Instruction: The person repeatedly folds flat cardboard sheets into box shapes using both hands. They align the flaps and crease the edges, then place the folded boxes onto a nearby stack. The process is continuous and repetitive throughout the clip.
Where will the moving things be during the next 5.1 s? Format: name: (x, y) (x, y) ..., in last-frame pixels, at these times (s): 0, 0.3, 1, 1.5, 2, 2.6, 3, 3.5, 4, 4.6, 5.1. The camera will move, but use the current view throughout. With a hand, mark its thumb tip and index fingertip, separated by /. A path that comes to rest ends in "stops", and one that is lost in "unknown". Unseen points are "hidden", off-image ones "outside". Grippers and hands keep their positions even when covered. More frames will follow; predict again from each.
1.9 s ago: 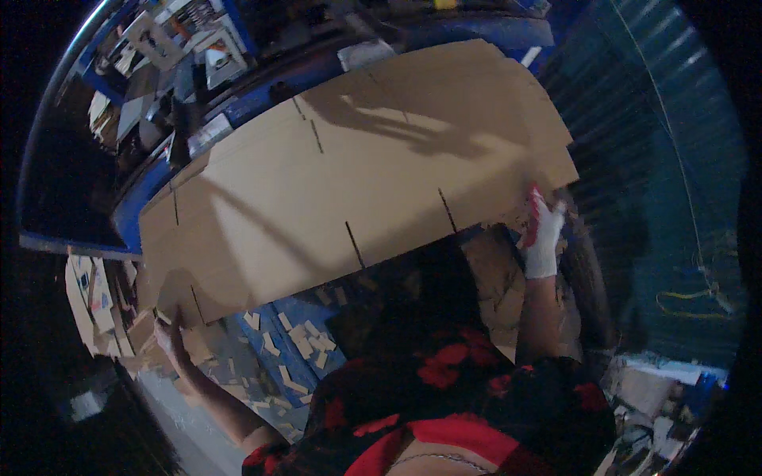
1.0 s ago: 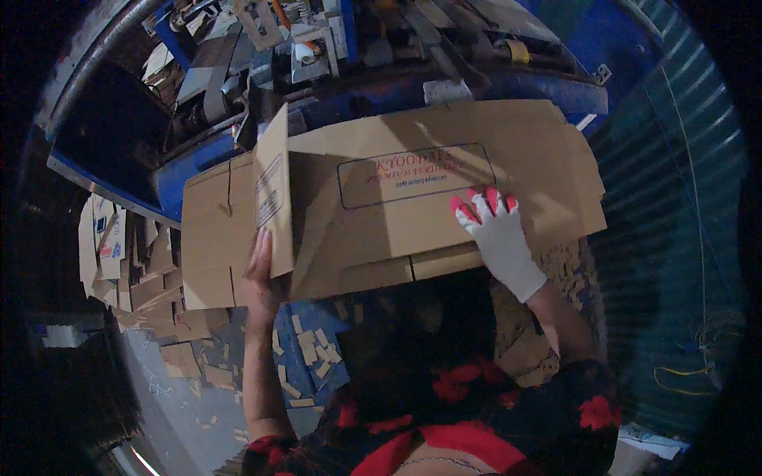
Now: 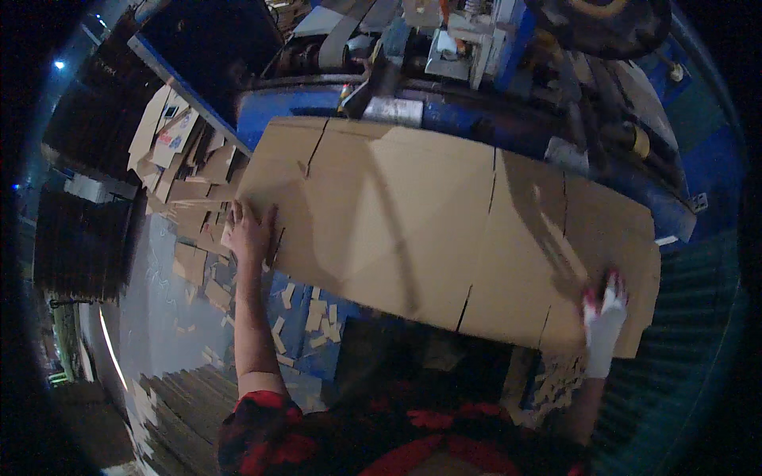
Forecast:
brown cardboard box blank: (446, 232) (472, 258) (462, 252) (502, 127) hidden hidden hidden hidden hidden hidden hidden
brown cardboard box blank: hidden hidden (616, 278) (616, 278) (455, 217) (478, 245) (479, 250) (486, 181) (528, 81) hidden hidden
brown cardboard box blank: hidden hidden hidden hidden hidden hidden hidden (464, 249) (464, 249) (481, 251) (497, 273)
left hand: (277, 206)/(253, 191) (255, 230)/(231, 218) (322, 250)/(320, 218) (402, 130)/(415, 102) (292, 181)/(275, 168) (250, 215)/(221, 206) (268, 221)/(261, 203) (368, 199)/(380, 164) (398, 86)/(400, 67) (251, 217)/(241, 218) (244, 217)/(227, 207)
right hand: (594, 290)/(614, 267) (601, 355)/(628, 361) (516, 338)/(518, 304) (563, 187)/(553, 157) (600, 241)/(619, 218) (601, 330)/(617, 325) (551, 334)/(575, 315) (549, 254)/(532, 228) (563, 127)/(561, 116) (599, 341)/(623, 359) (615, 351)/(640, 364)

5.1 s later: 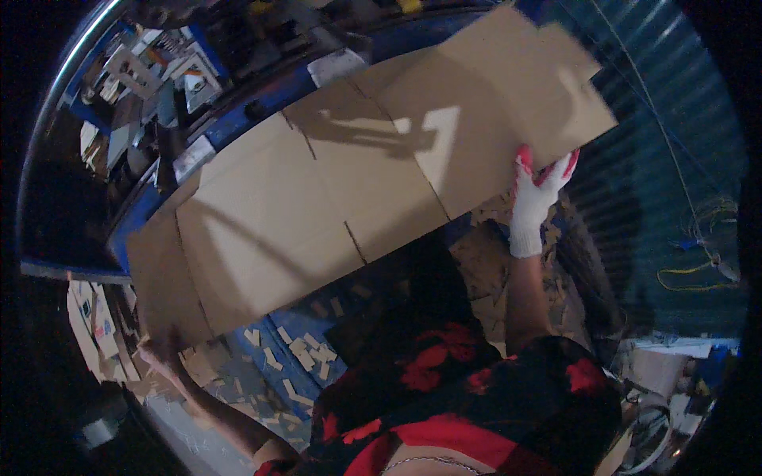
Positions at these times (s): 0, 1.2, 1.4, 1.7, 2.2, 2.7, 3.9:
brown cardboard box blank: (336, 193) (254, 49) hidden hidden hidden hidden hidden
brown cardboard box blank: hidden (317, 190) (321, 186) (344, 204) (354, 187) (293, 150) hidden
left hand: (169, 325)/(155, 330) (194, 154)/(184, 139) (180, 258)/(164, 259) (191, 325)/(184, 331) (169, 333)/(157, 329) (222, 236)/(203, 207) (196, 330)/(185, 340)
right hand: (514, 155)/(554, 143) (327, 58)/(319, 46) (412, 93)/(417, 67) (478, 171)/(503, 139) (508, 183)/(529, 161) (379, 157)/(350, 152) (495, 171)/(526, 145)

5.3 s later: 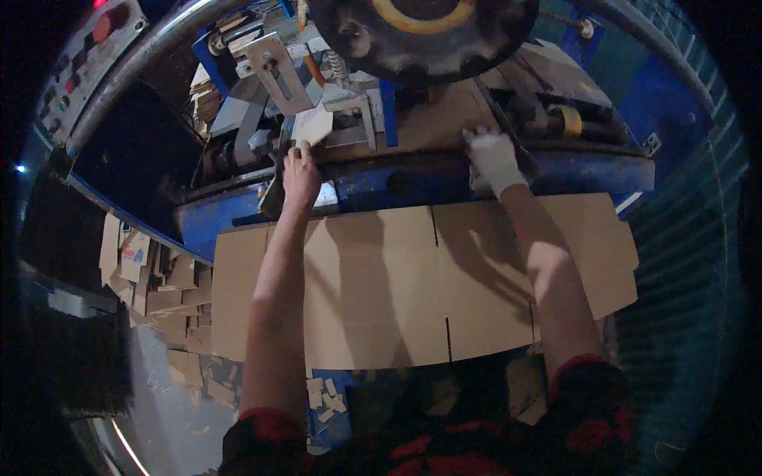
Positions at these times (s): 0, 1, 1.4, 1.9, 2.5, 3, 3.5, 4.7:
brown cardboard box blank: (426, 283) (458, 311) (418, 266) (406, 140) hidden hidden hidden hidden
brown cardboard box blank: hidden hidden (424, 344) (424, 344) (417, 291) (441, 285) (412, 307) hidden
brown cardboard box blank: hidden hidden hidden hidden hidden hidden (584, 283) (407, 284)
left hand: (308, 166)/(305, 143) (213, 350)/(197, 335) (306, 314)/(308, 285) (311, 176)/(311, 151) (242, 325)/(218, 317) (234, 316)/(209, 313) (297, 332)/(295, 307) (249, 323)/(223, 318)
right hand: (475, 157)/(466, 137) (596, 354)/(617, 340) (498, 324)/(474, 308) (476, 172)/(459, 154) (564, 315)/(585, 289) (591, 312)/(608, 304) (495, 347)/(473, 333) (566, 307)/(587, 280)

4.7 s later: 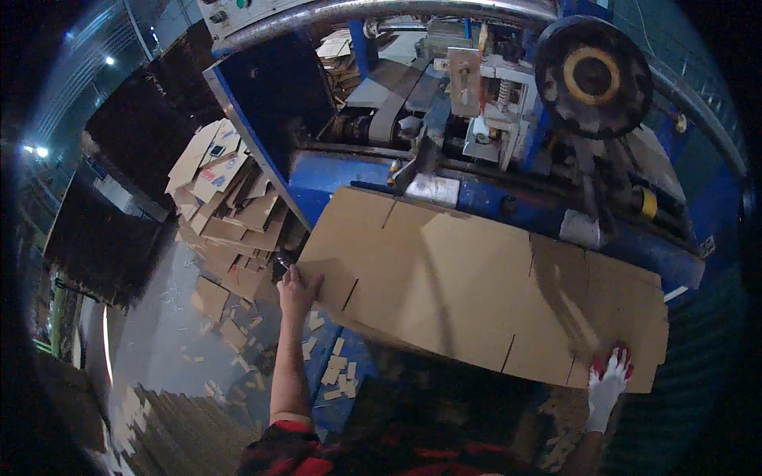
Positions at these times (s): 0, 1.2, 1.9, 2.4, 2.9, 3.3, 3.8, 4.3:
brown cardboard box blank: (482, 292) (509, 251) hidden hidden hidden hidden hidden hidden
brown cardboard box blank: hidden (485, 310) (485, 310) (505, 313) (509, 317) (493, 299) (508, 211) hidden
brown cardboard box blank: hidden hidden hidden hidden (637, 341) (637, 341) (637, 341) (500, 273)
left hand: (321, 276)/(295, 263) (406, 262)/(420, 236) (422, 208)/(422, 192) (293, 278)/(286, 262) (317, 315)/(313, 277) (383, 295)/(403, 272) (425, 222)/(437, 196) (357, 238)/(344, 219)
right hand: (596, 362)/(621, 343) (562, 317)/(551, 300) (592, 233)/(598, 217) (609, 379)/(630, 377) (558, 396)/(584, 374) (543, 369)/(538, 347) (565, 269)/(555, 249) (606, 290)/(621, 266)

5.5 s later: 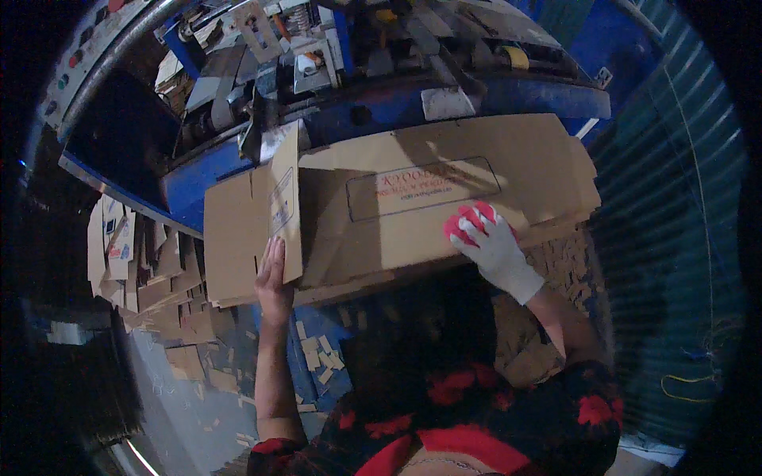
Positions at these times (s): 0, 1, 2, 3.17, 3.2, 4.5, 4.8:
brown cardboard box blank: (542, 173) (376, 207) (417, 213) (380, 179) (379, 171) hidden hidden
brown cardboard box blank: hidden hidden (402, 253) (402, 253) (402, 253) (379, 221) (413, 226)
left hand: (283, 265)/(280, 236) (224, 262)/(200, 260) (237, 278)/(223, 268) (273, 245)/(263, 203) (276, 239)/(265, 200) (235, 291)/(218, 291) (236, 298)/(219, 297)
right hand: (469, 250)/(451, 235) (524, 179)/(532, 148) (502, 250)/(512, 224) (467, 228)/(452, 209) (466, 221)/(451, 202) (537, 237)/(555, 210) (579, 251)/(592, 251)

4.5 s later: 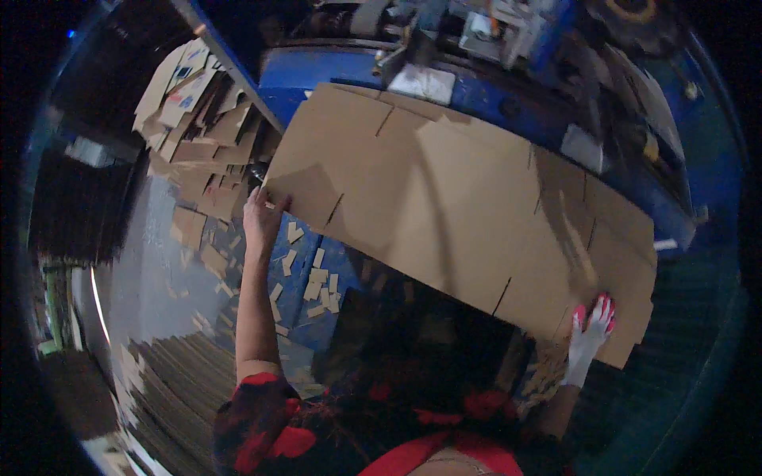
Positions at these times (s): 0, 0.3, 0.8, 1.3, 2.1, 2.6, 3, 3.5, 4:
brown cardboard box blank: (470, 214) (496, 236) (486, 225) (485, 227) (529, 85) hidden hidden hidden hidden
brown cardboard box blank: hidden hidden (621, 268) (621, 268) (621, 268) (524, 209) (506, 219) (474, 203) (476, 201)
left hand: (286, 200)/(266, 190) (281, 205)/(263, 195) (367, 228)/(383, 207) (369, 233)/(395, 215) (409, 81)/(421, 56) (270, 168)/(263, 156) (269, 179)/(256, 174) (333, 195)/(332, 170) (367, 213)/(388, 190)
right hand: (580, 309)/(608, 296) (601, 342)/(609, 348) (524, 327)/(528, 299) (532, 325)/(528, 303) (568, 145)/(560, 121) (575, 275)/(602, 260) (600, 310)/(608, 317) (521, 293)/(532, 264) (519, 285)/(513, 266)

